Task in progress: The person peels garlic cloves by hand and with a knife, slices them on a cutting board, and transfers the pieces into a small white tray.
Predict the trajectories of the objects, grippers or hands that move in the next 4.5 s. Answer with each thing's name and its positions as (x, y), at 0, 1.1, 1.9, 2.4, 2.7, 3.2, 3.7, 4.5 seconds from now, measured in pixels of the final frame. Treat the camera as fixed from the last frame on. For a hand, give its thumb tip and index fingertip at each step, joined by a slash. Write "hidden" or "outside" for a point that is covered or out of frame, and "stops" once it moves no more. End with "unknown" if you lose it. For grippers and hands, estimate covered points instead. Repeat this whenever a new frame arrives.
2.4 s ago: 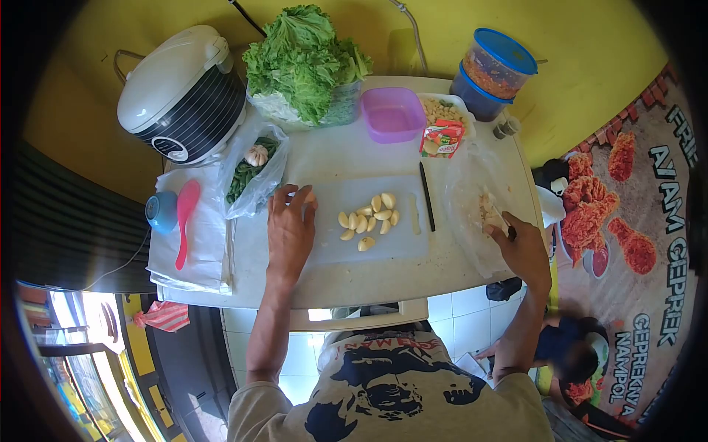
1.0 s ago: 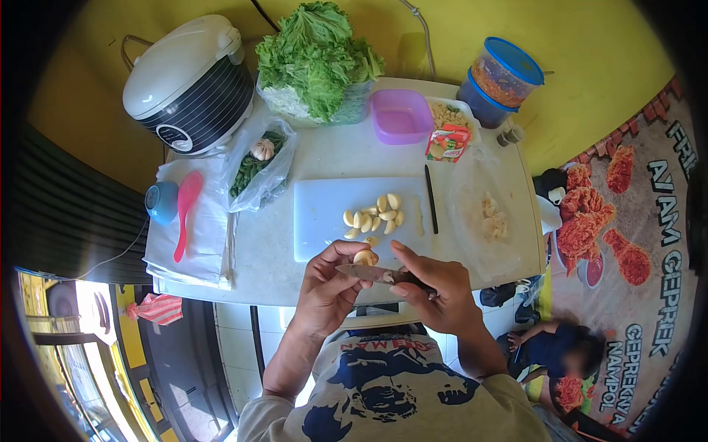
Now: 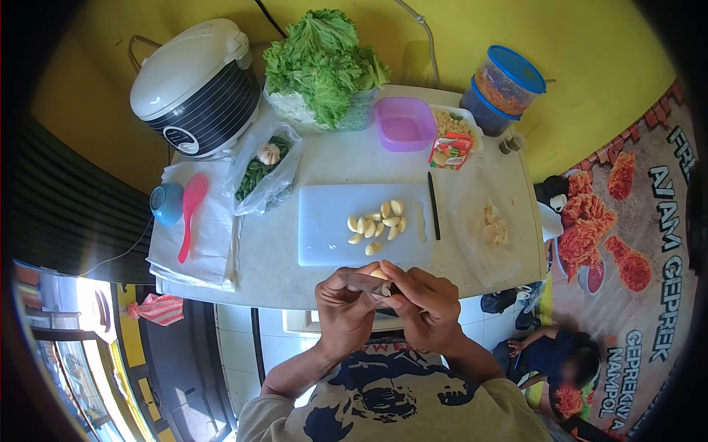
small knife with black handle: (376, 285) (381, 283) (379, 268) (390, 261) (384, 283) (393, 263) (503, 199) (484, 220)
large garlic clove: (378, 274) (378, 269) (382, 269) (373, 264) (372, 263) (375, 272) (354, 259) (361, 260)
left hand: (376, 294)/(372, 274) (372, 285)/(378, 255) (373, 275)/(379, 250) (360, 266)/(372, 241) (371, 275)/(374, 242) (375, 289)/(374, 252) (352, 274)/(349, 237) (365, 275)/(353, 242)
right hand: (386, 296)/(382, 260) (396, 295)/(383, 260) (395, 284)/(386, 254) (397, 279)/(381, 255) (394, 289)/(376, 265) (400, 277)/(382, 251) (508, 214)/(507, 206) (488, 242)/(493, 210)

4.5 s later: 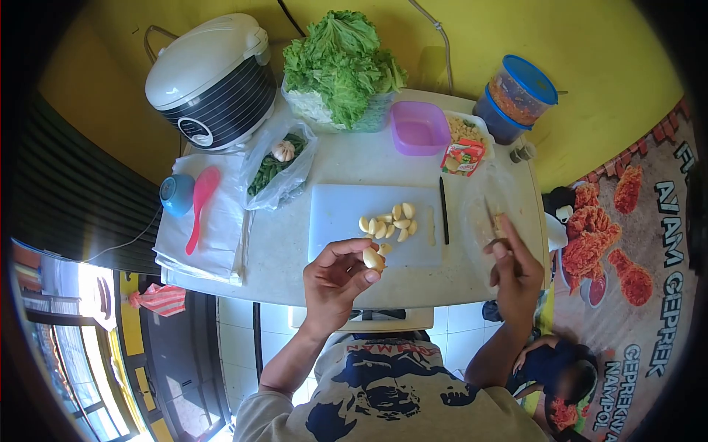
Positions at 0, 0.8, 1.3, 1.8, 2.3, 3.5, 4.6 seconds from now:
small knife with black handle: (493, 227) (388, 290) (408, 283) (407, 276) (385, 292) (380, 289) (376, 289)
large garlic clove: (373, 260) (387, 273) (389, 277) (381, 275) (379, 280) (375, 273) (366, 271)
left hand: (376, 275)/(366, 241) (386, 291)/(385, 262) (382, 291)/(384, 260) (377, 288)/(378, 256) (381, 303)/(376, 270) (377, 297)/(372, 264) (361, 288)/(363, 261)
right hand: (497, 248)/(503, 217) (403, 308)/(392, 277) (420, 292)/(392, 274) (408, 298)/(394, 265) (395, 310)/(388, 271) (394, 306)/(381, 268) (391, 306)/(378, 272)

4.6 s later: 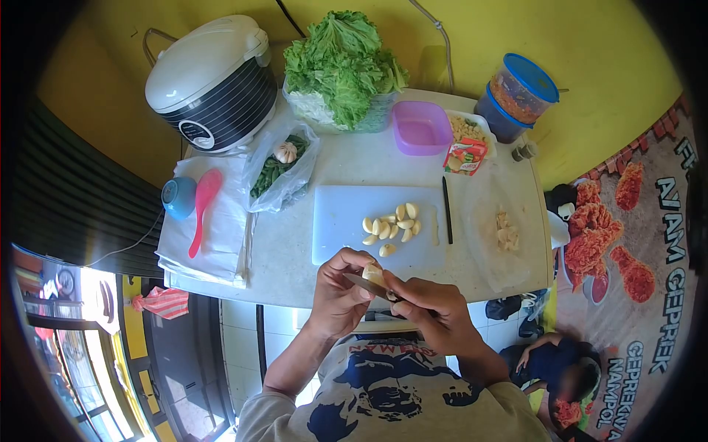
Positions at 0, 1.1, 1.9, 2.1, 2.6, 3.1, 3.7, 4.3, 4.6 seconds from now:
small knife with black handle: (382, 291) (388, 284) (403, 278) (391, 292) (395, 279) (400, 285) (401, 273) (401, 277) (392, 284)
large garlic clove: (372, 273) (375, 266) (375, 277) (380, 275) (383, 278) (386, 270) (387, 274) (384, 271) (381, 268)
left hand: (366, 290)/(368, 262) (362, 270)/(373, 250) (363, 281)/(371, 256) (378, 290)/(375, 263) (385, 289)/(382, 267) (383, 279)/(382, 259) (380, 276)/(382, 260) (384, 282)/(384, 256) (383, 285)/(384, 257)
right hand: (397, 307)/(384, 273) (399, 301)/(387, 265) (414, 293)/(390, 263) (402, 303)/(395, 260) (403, 296)/(393, 259) (404, 296)/(393, 260) (414, 285)/(392, 262) (412, 293)/(391, 266) (407, 299)/(394, 266)

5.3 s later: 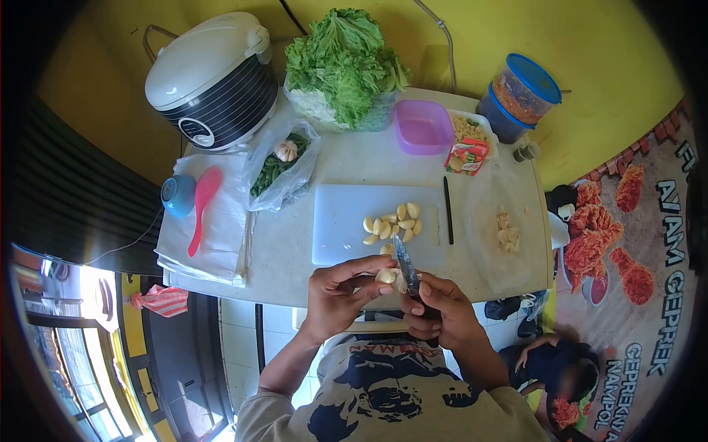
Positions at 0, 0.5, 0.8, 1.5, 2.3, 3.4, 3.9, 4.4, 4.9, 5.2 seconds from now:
small knife with black handle: (412, 281) (393, 285) (396, 274) (522, 223) (522, 224) (455, 245) (399, 225) (388, 194) (332, 193) (334, 191)
large garlic clove: (386, 276) (375, 264) (378, 266) (347, 241) (341, 233) (341, 233) (340, 227) (340, 227) (332, 222) hidden
pile of peeled garlic cloves: (393, 224) (393, 224) (393, 224) (393, 224) (393, 224) (393, 224) (393, 224) (377, 228) (343, 229) (339, 222)
left hand: (388, 289)/(385, 256) (363, 265)/(367, 256) (363, 265)/(373, 250) (344, 246)/(345, 231) (366, 287)/(359, 267) (341, 245)/(335, 223) (337, 238)/(335, 222) (349, 248)/(337, 213) (340, 246)/(330, 210) (330, 239)/(322, 206)
right hand: (426, 283)/(393, 268) (402, 299)/(401, 251) (403, 289)/(391, 256) (530, 236)/(528, 229) (522, 234)/(524, 227) (446, 256)/(453, 249) (395, 242)/(400, 230) (386, 205)/(401, 199) (337, 205)/(346, 195) (336, 200)/(337, 187)

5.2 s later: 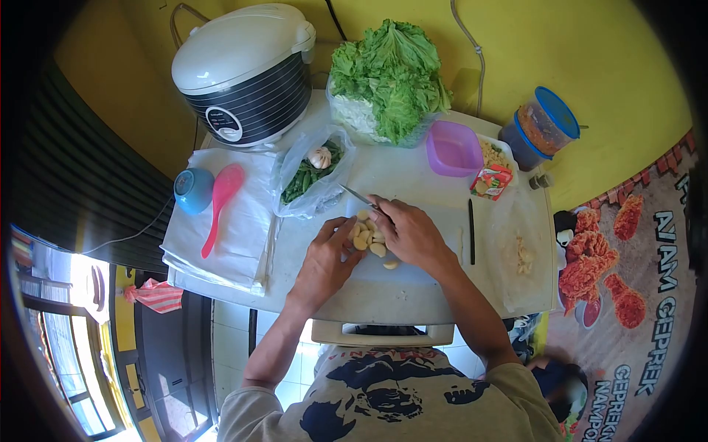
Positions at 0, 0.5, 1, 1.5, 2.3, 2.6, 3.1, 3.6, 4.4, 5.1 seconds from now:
small knife with black handle: (371, 204) (396, 208) (389, 202) (403, 230) (467, 154) (515, 144) (521, 173) (529, 165) (521, 156) (473, 192)
peeled garlic clove: hidden hidden (384, 211) (404, 236) stops
purple plastic container: (455, 148) (455, 148) (455, 148) (455, 148) (455, 148) (455, 148) (455, 148) (455, 146) (384, 166) (381, 164)
small white tray of garlic slices: (498, 158) (498, 158) (498, 158) (498, 158) (498, 158) (493, 156) (495, 161) (501, 156) (484, 145) (440, 176)
right hand: (373, 214)/(372, 201) (394, 221)/(395, 211) (392, 217)/(396, 208) (410, 243)/(408, 230) (464, 164)/(466, 152) (516, 159)/(518, 157) (512, 176)/(514, 178) (518, 175)/(522, 176) (508, 169)/(510, 169) (458, 194)/(463, 195)

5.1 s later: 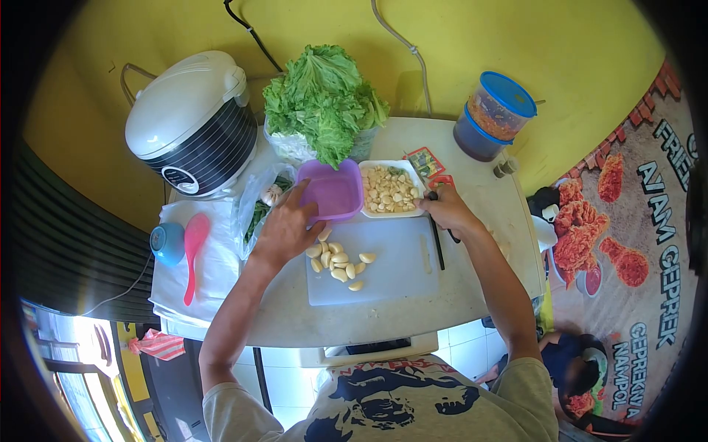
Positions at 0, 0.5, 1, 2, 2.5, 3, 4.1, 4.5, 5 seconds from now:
small knife with black handle: (431, 197) (442, 190) (405, 251) (507, 246) (392, 278) (390, 275) (394, 283) (390, 280) (402, 285)
left hand: (319, 222)/(316, 209) (314, 232)/(311, 212) (365, 269)/(369, 261) stops
right hand: (415, 202)/(422, 202) (437, 201)/(446, 209) (407, 270)/(408, 253) (499, 260)/(501, 260) (409, 313)/(401, 277) (408, 314)/(399, 276) (413, 322)/(403, 284) (405, 321)/(396, 279) (415, 310)/(406, 277)

